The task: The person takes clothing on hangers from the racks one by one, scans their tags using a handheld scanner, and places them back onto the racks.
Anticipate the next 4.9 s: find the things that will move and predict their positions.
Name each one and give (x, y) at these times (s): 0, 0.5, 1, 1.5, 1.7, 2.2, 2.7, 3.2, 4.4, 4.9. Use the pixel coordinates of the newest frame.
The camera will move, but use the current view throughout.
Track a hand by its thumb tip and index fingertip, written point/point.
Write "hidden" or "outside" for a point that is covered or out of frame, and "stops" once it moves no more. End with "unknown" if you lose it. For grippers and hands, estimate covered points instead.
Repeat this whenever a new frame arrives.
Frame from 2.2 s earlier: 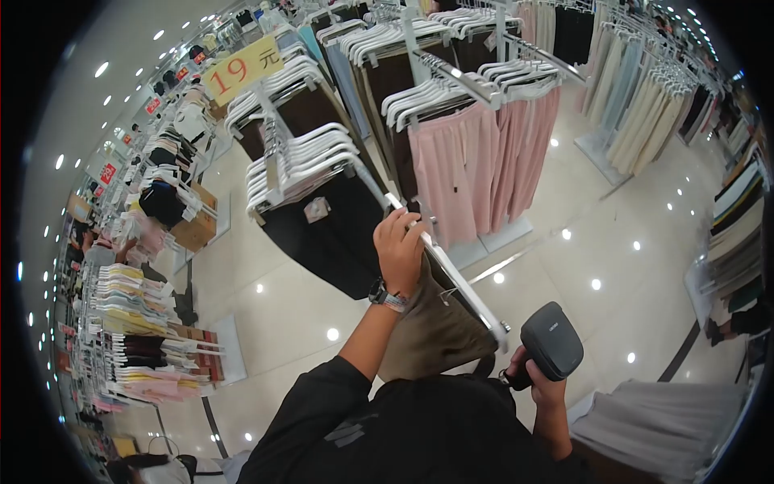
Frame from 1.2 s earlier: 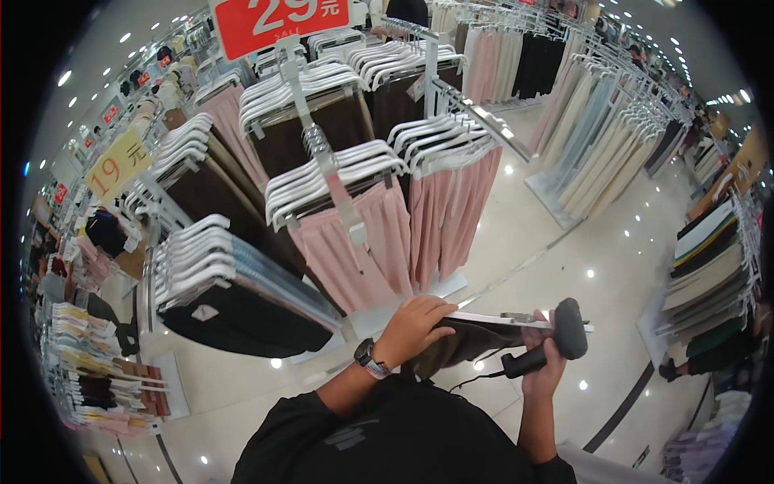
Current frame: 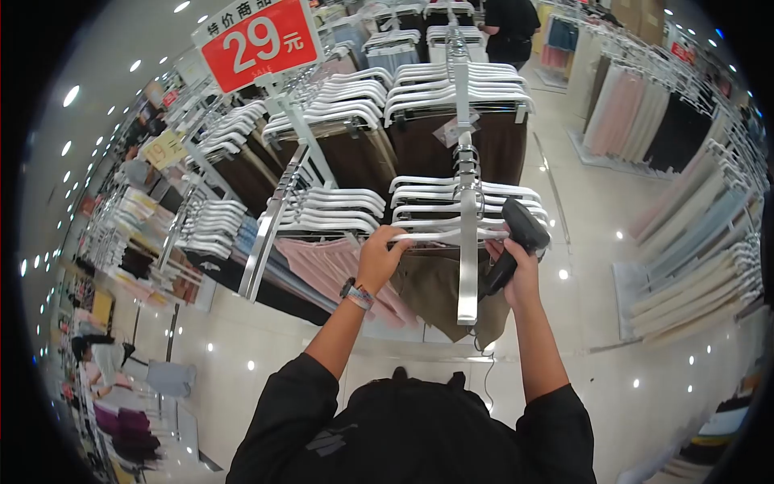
black handheld barcode scanner: (521, 234) (522, 231) (455, 345) (234, 306) (218, 271) (206, 242) (192, 254) (177, 318) (215, 393) (184, 380)
black pants on white hanger: (236, 278) (236, 278) (236, 278) (236, 278) (236, 278) (236, 278) (227, 283) (229, 318) (240, 374) (222, 377)
left hand: (408, 242)/(404, 236) (413, 232)/(409, 221) (316, 338)/(319, 331) (243, 383)/(246, 380) (235, 381)/(238, 380) (209, 331)/(213, 331) (198, 312)/(201, 310) (171, 303)/(167, 293) (163, 363)/(167, 359) (149, 364)/(158, 364)
right hand: (507, 242)/(507, 226) (511, 238)/(510, 225) (440, 347)/(444, 337) (229, 318)/(232, 320) (211, 282)/(214, 278) (198, 253)/(203, 244) (187, 262)/(191, 254) (172, 322)/(178, 313) (205, 400)/(209, 392) (178, 393)/(184, 380)

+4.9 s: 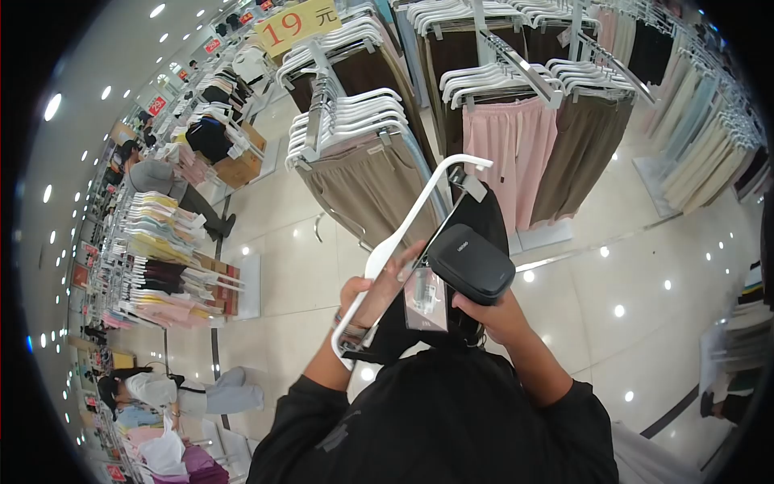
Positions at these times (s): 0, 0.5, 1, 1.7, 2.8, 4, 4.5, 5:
black handheld barcode scanner: (470, 264) (387, 292) (410, 316) (441, 338) (643, 368) (686, 170) (646, 92) (628, 86)
black pants on white hanger: (417, 309) (401, 297) (392, 303) (424, 295) (526, 325) (610, 218) (582, 159) (565, 151)
left hand: (371, 282)/(397, 269) (315, 273)/(340, 261) (305, 273)/(327, 260) (350, 299)/(373, 272) (582, 340)/(602, 322) (623, 139)/(622, 139) (589, 95)/(585, 94) (573, 92)/(567, 90)
right hand: (456, 304)/(457, 273) (374, 319)/(381, 280) (388, 343)/(394, 328) (426, 367)/(434, 371) (622, 380)/(630, 363) (683, 168)/(680, 162) (645, 96)/(637, 89) (627, 90)/(619, 84)

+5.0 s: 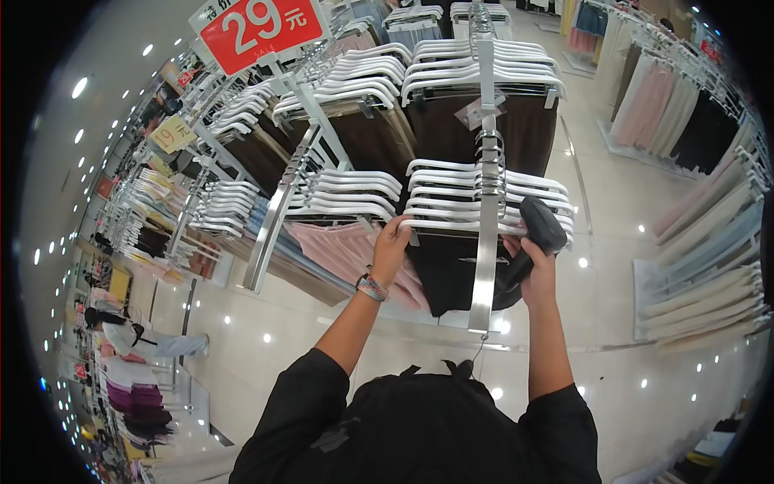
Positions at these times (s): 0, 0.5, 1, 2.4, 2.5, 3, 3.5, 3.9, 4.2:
black handheld barcode scanner: (539, 231) (510, 347) (282, 336) (208, 233) (209, 248) (181, 320) (175, 349) (200, 418) (192, 429)
black pants on white hanger: (453, 269) (469, 280) stops
beige pants on white hanger: (284, 269) (284, 269) (284, 269) (264, 260) (270, 268) (264, 319) (257, 335) (263, 359) (263, 373)
left hand: (409, 227)/(411, 218) (370, 278)/(376, 269) (271, 365)/(278, 365) (202, 280)/(206, 279) (198, 277)/(200, 273) (185, 298)/(180, 291) (178, 314)/(174, 308) (170, 339)/(168, 336) (165, 331)/(161, 326)
right hand: (524, 241)/(526, 221) (491, 346)/(492, 342) (279, 350)/(273, 332) (200, 243)/(208, 228) (201, 257)/(209, 241) (178, 323)/(180, 307) (169, 354)/(179, 335) (195, 415)/(196, 399) (179, 413)/(183, 397)

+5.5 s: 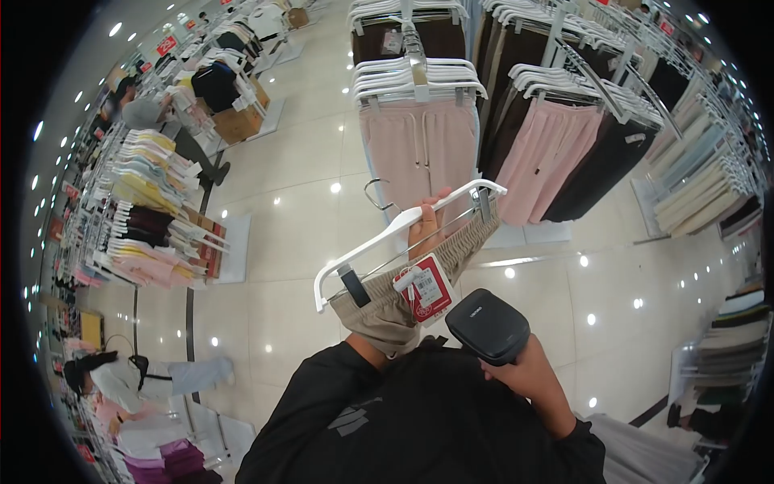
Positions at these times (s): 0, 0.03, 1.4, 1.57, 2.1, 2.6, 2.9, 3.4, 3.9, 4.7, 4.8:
black handheld barcode scanner: (487, 327) (485, 328) (632, 366) (651, 374) (675, 357) (681, 275) (698, 245) (694, 195) (674, 129) (658, 122) (660, 123)
beige pants on white hanger: (411, 288) (411, 288) (545, 316) (580, 314) (624, 306) (627, 283) (643, 243) (649, 207) (636, 160) (617, 151) (618, 149)
left hand: (421, 207)/(440, 202) (422, 207)/(440, 203) (604, 251)/(605, 246) (632, 258)/(637, 250) (646, 278)/(647, 270) (653, 258)/(656, 250) (653, 204)/(651, 194) (652, 171)/(648, 171) (639, 121)/(635, 121) (621, 116)/(613, 115) (624, 116)/(615, 115)
right hand: (485, 365)/(483, 349) (482, 367)/(481, 350) (620, 389)/(619, 381) (636, 391)/(637, 381) (667, 366)/(665, 345) (674, 279)/(672, 262) (694, 243)/(692, 234) (692, 195)/(687, 187) (673, 133)/(667, 126) (658, 126)/(651, 121) (660, 127)/(653, 121)

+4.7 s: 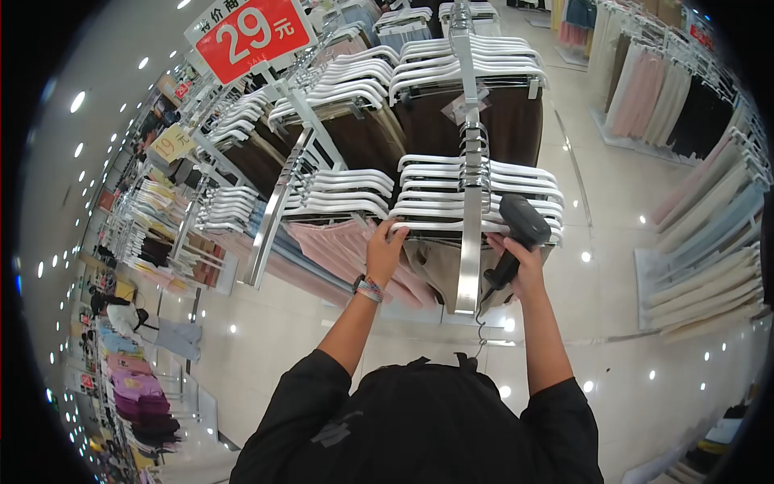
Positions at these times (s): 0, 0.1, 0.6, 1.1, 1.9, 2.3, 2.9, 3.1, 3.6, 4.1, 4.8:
black handheld barcode scanner: (521, 226) (522, 228) (524, 280) (345, 327) (220, 229) (216, 223) (210, 260) (199, 291) (191, 335) (179, 416) (206, 416)
beige pants on white hanger: (447, 269) (446, 267) (466, 281) stops
pale pink pants on white hanger: (266, 264) (266, 264) (266, 264) (266, 264) (266, 264) (255, 255) (263, 271) (258, 287) (248, 320) (226, 345) (248, 358)
left hand: (405, 229)/(399, 224) (405, 229)/(396, 228) (373, 276)/(378, 272) (295, 355)/(301, 354) (241, 363)/(246, 364) (215, 319)/(220, 319) (208, 291)/(211, 289) (191, 292)/(191, 285) (186, 307)/(182, 302) (155, 311)/(159, 302) (177, 338)/(187, 332)
right hand: (507, 240)/(507, 223) (507, 242)/(506, 223) (506, 291)/(512, 267) (334, 336)/(337, 329) (214, 243)/(218, 230) (209, 233)/(215, 223) (204, 266)/(212, 250) (194, 294)/(204, 279) (186, 342)/(189, 332) (181, 412)/(178, 403) (203, 427)/(206, 422)

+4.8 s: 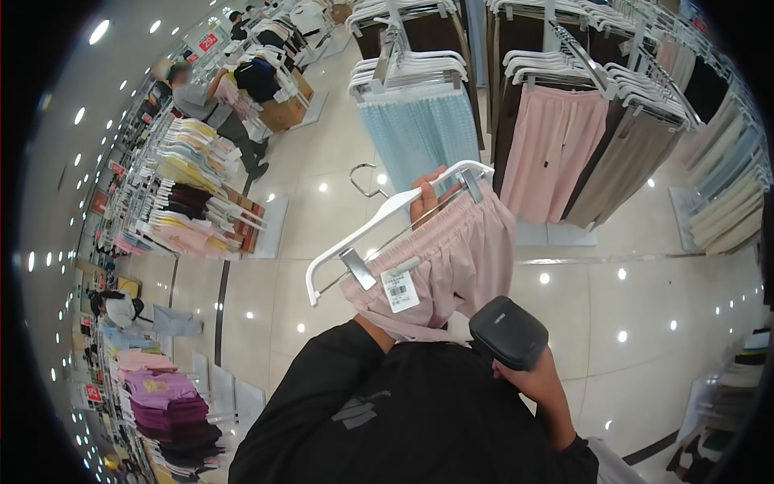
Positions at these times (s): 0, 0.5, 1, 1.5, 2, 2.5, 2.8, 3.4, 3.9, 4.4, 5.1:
black handheld barcode scanner: (508, 333) (424, 316) (374, 301) (376, 306) (491, 345) (649, 376) (672, 355) (707, 294) (726, 223) (713, 159) (686, 120)
pale pink pants on white hanger: (441, 266) (429, 258) (410, 252) (407, 255) (444, 264) (530, 292) (575, 295) (609, 303) (641, 262) (638, 206) (616, 167)
left hand: (419, 194)/(434, 185) (371, 183)/(387, 173) (347, 175)/(359, 166) (357, 179)/(370, 168) (447, 199)/(448, 188) (565, 222)/(567, 220) (617, 268)/(618, 261) (648, 257)/(649, 244) (674, 192)/(670, 183) (672, 143)/(668, 139) (640, 108)/(635, 102)
right hand: (499, 365)/(501, 351) (420, 351)/(426, 344) (364, 330)/(371, 329) (359, 334)/(367, 333) (463, 364)/(471, 352) (628, 390)/(627, 368) (658, 366)/(661, 335) (701, 293)/(700, 276) (723, 220)/(719, 212) (711, 158)/(705, 151) (684, 122)/(679, 119)

